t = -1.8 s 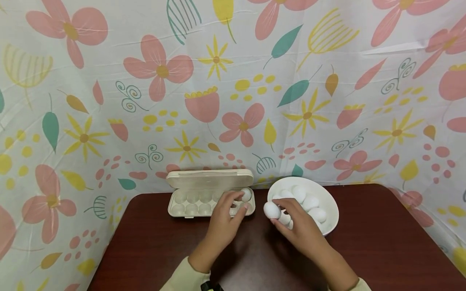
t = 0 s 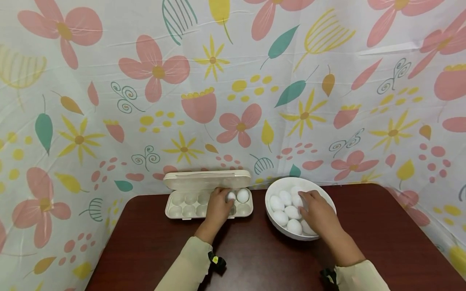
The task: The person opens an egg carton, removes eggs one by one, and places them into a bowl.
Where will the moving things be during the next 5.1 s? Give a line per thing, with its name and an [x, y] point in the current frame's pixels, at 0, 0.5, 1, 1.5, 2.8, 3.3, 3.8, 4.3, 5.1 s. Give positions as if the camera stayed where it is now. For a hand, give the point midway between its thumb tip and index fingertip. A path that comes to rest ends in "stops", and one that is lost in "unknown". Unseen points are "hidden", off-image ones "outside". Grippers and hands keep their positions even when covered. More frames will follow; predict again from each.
white egg: [230, 196] [230, 196] [230, 195] [232, 194] [262, 212] [263, 212] [276, 205] [285, 202] [286, 207]
left hand: [240, 195] [240, 194] [240, 193] [243, 192] [272, 211] [272, 210] [263, 201] [251, 190] [251, 192]
right hand: [307, 201] [306, 200] [306, 200] [303, 196] [270, 214] [270, 215] [282, 206] [292, 202] [294, 206]

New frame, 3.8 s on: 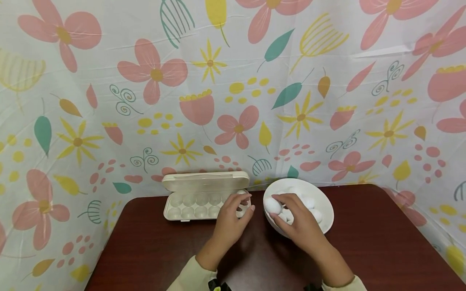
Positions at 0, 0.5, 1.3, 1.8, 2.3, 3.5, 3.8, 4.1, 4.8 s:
white egg: [273, 205] [282, 203] [283, 207] stops
white egg: [241, 195] [241, 195] [241, 196] [241, 196] [241, 196] [238, 193] [244, 201] [252, 208] [259, 214]
left hand: [261, 201] [249, 191] [249, 193] [249, 195] [249, 195] [247, 193] [253, 201] [261, 205] [268, 213]
right hand: [279, 207] [290, 203] [291, 207] [291, 206] [291, 205] [290, 202] [282, 202] [275, 209] [267, 216]

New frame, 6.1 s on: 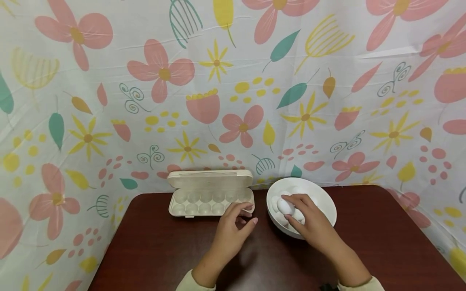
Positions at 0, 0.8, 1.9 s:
white egg: [285, 205] [303, 212] [303, 213]
left hand: [264, 212] [256, 218] [253, 222]
right hand: [292, 207] [310, 212] [309, 213]

